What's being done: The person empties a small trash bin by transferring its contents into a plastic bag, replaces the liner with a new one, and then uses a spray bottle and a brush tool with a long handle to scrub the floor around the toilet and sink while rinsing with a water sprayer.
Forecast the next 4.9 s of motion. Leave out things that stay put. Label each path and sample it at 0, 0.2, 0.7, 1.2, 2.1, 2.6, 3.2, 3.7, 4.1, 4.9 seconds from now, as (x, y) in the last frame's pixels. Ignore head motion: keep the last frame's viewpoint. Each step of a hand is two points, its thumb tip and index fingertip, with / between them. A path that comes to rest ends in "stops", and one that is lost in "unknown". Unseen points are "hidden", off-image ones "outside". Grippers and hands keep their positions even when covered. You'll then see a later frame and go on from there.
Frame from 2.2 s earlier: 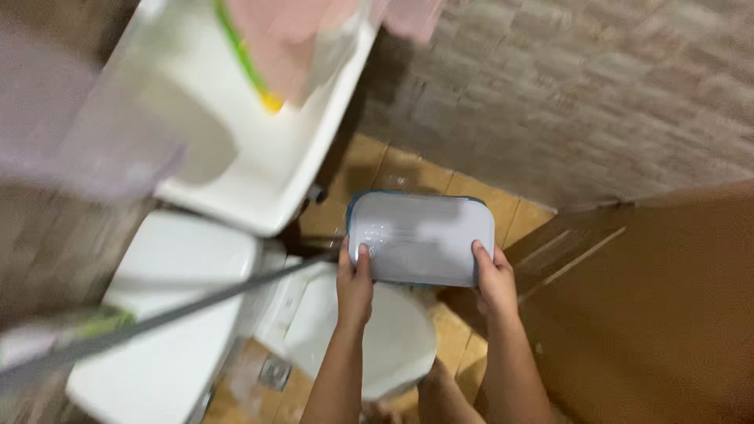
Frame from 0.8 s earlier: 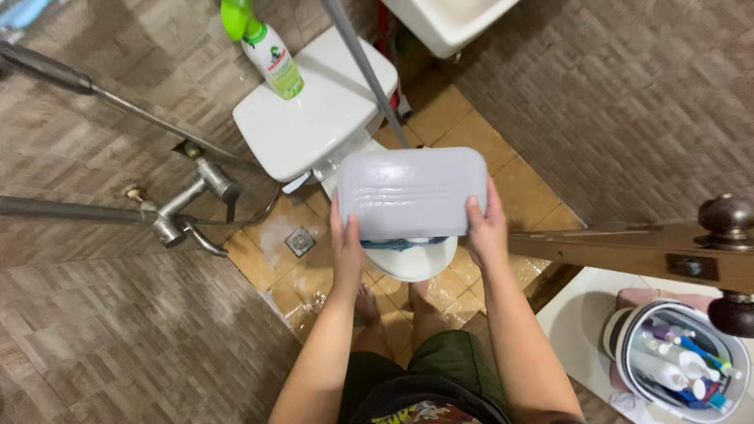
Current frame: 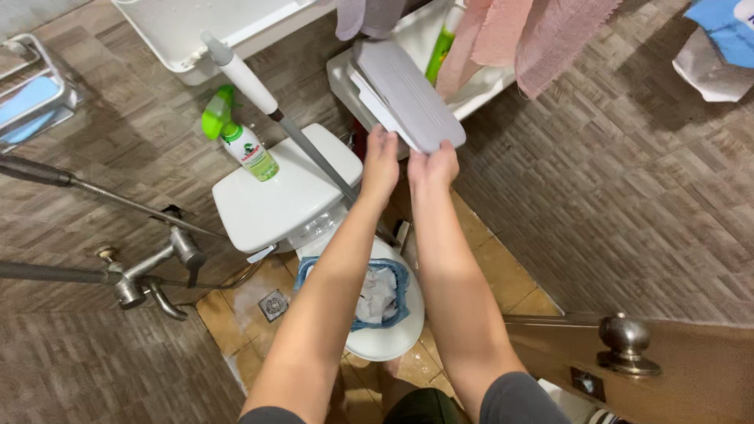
light gray trash bin lid: (406, 97) (407, 96) (421, 111) stops
blue trash bag with used tissues: (365, 294) (365, 294) (365, 294) (365, 294) (350, 296) (351, 296) (352, 291) (353, 281) stops
left hand: (391, 132)/(381, 123) (379, 141)/(368, 129) (337, 222)/(339, 218) (317, 290)/(317, 286) (322, 297)/(312, 273) (341, 325)/(349, 312) (347, 310)/(354, 304) (384, 291)/(386, 283) (384, 281)/(386, 273) (361, 270)/(360, 258)
right hand: (445, 138)/(440, 123) (439, 128)/(434, 124) (426, 211)/(424, 203) (415, 290)/(415, 286) (407, 305)/(408, 304) (414, 306)/(422, 304) (413, 306)/(415, 305) (414, 296)/(414, 294) (412, 286)/(412, 284) (369, 264)/(369, 258)

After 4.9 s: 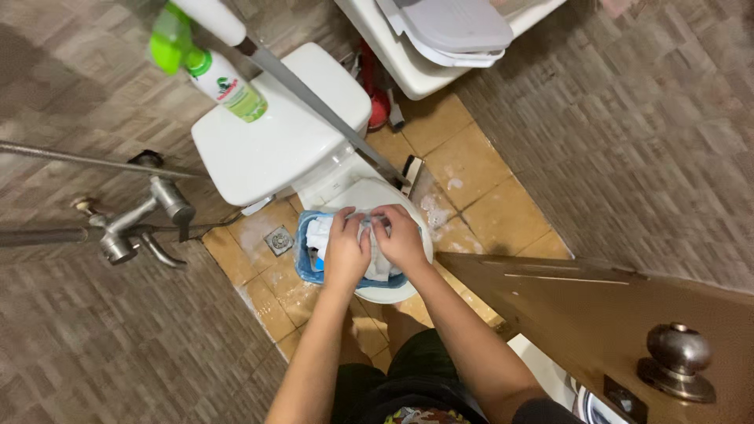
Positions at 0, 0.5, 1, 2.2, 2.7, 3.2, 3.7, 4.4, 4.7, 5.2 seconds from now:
blue trash bag with used tissues: (349, 250) (377, 260) stops
white tissue sheet: hidden hidden outside outside (570, 118) (453, 213) (461, 225) (481, 195) (478, 193) (464, 205)
brown door with metal knob: (624, 330) (624, 330) (624, 330) (624, 330) (624, 330) (673, 376) (718, 276) (691, 192) stops
left hand: (365, 230)/(363, 215) (404, 214)/(406, 193) (566, 139)/(594, 117) (560, 120)/(573, 112) (554, 134)/(565, 124) (571, 392)/(599, 323) (614, 303)/(602, 243) (477, 200)/(471, 196) (477, 227)/(473, 230) (472, 239)/(467, 236)
right hand: (374, 221)/(374, 214) (411, 193)/(413, 188) (632, 86)/(631, 77) (731, 36)/(744, 20) (536, 136)/(533, 130) (450, 232)/(453, 225) (464, 242)/(468, 238) (485, 203)/(481, 195) (484, 198)/(480, 189) (466, 197)/(470, 200)

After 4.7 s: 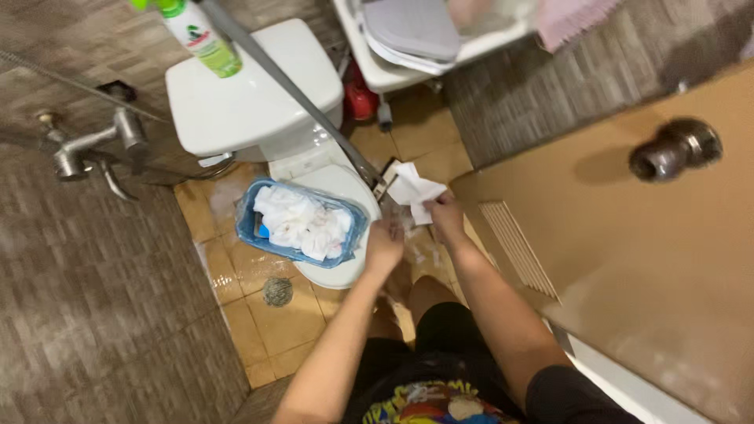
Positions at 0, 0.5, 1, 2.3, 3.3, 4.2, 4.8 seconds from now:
blue trash bag with used tissues: (302, 224) (302, 224) (302, 224) (302, 224) (302, 224) (302, 224) (261, 232)
white tissue sheet: (415, 191) (407, 203) (405, 190) (367, 187) (392, 164) hidden hidden
left hand: (402, 221)/(399, 225) (404, 237)/(402, 234) (406, 221)/(404, 222) (390, 229)/(389, 227) (421, 208)/(421, 204) (298, 288)/(296, 280) (212, 239)/(206, 238)
right hand: (425, 200)/(425, 190) (414, 197)/(420, 203) (413, 187)/(420, 193) (360, 187)/(359, 187) (392, 156)/(391, 149) (357, 233)/(354, 205) (328, 218)/(328, 217)

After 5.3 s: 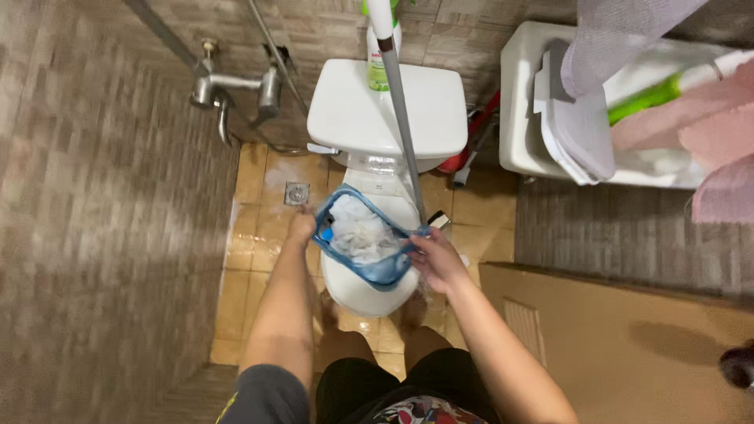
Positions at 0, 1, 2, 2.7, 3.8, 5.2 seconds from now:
gray trash bin: (366, 239) (366, 239) (386, 248) (399, 203) (376, 191) (367, 243)
blue trash bag with used tissues: (366, 237) (381, 239) (404, 253) (400, 247) (382, 276) (395, 280)
left hand: (308, 196)/(303, 199) (365, 201)/(354, 179) (419, 228)/(401, 227) (381, 231)/(352, 236) (385, 286)/(374, 280) (408, 234)/(406, 218)
right hand: (416, 237)/(416, 233) (431, 230)/(427, 226) (417, 268)/(421, 269) (419, 235)/(425, 236) (406, 205)/(408, 217) (425, 283)/(420, 272)

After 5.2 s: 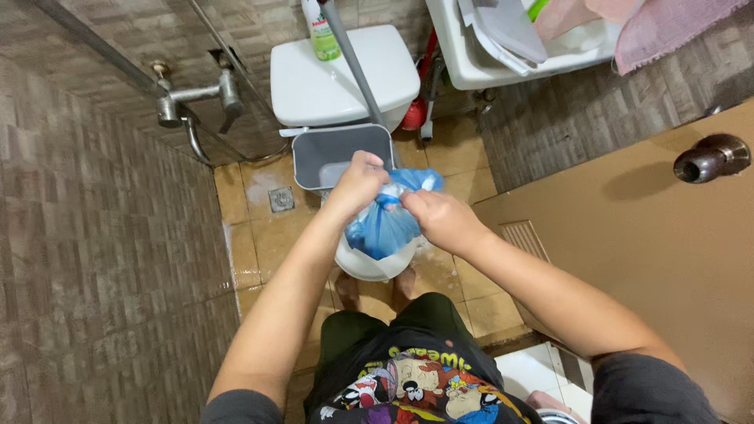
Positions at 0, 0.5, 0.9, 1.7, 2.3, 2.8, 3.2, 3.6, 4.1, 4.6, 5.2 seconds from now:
blue trash bag with used tissues: (384, 219) (380, 221) (390, 213) (359, 211) (375, 216) (378, 205) (379, 213) (368, 207) (373, 214) (371, 187) (383, 207)
left hand: (385, 177)/(379, 165) (385, 182)/(365, 183) (377, 184)/(368, 184) (280, 211)/(285, 229) (382, 197)/(366, 191) (375, 186)/(374, 181) (381, 186)/(383, 182) (368, 174)/(379, 163) (367, 185)/(348, 145) (381, 190)/(377, 182) (369, 204)/(371, 201)
right hand: (411, 208)/(403, 199) (382, 167)/(382, 177) (390, 165)/(389, 173) (437, 181)/(442, 180) (375, 167)/(374, 161) (386, 149)/(382, 146) (373, 158)/(357, 123) (377, 180)/(380, 163) (376, 178)/(372, 170) (387, 171)/(382, 175) (390, 179)/(389, 170)

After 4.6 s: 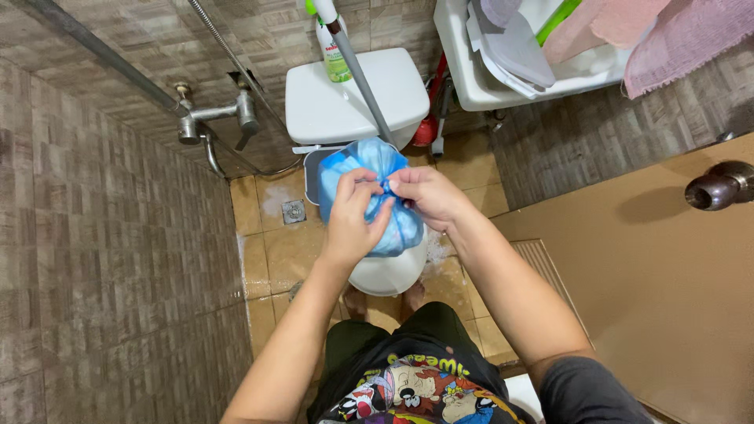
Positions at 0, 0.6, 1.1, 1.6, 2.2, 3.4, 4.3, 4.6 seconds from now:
blue trash bag with used tissues: (372, 198) (383, 217) (394, 224) (489, 260) (584, 370) (628, 422) outside outside
left hand: (383, 201)/(380, 193) (371, 214)/(374, 211) (404, 216)/(401, 214) (494, 275)/(488, 261) (575, 380)/(580, 380) (595, 410)/(592, 405) (566, 292)/(571, 281) (571, 245)/(573, 233)
right hand: (391, 182)/(387, 187) (393, 190)/(393, 182) (405, 235)/(402, 198) (487, 267)/(488, 256) (550, 374)/(562, 377) (597, 405)/(604, 410) (567, 295)/(569, 292) (565, 249)/(567, 243)

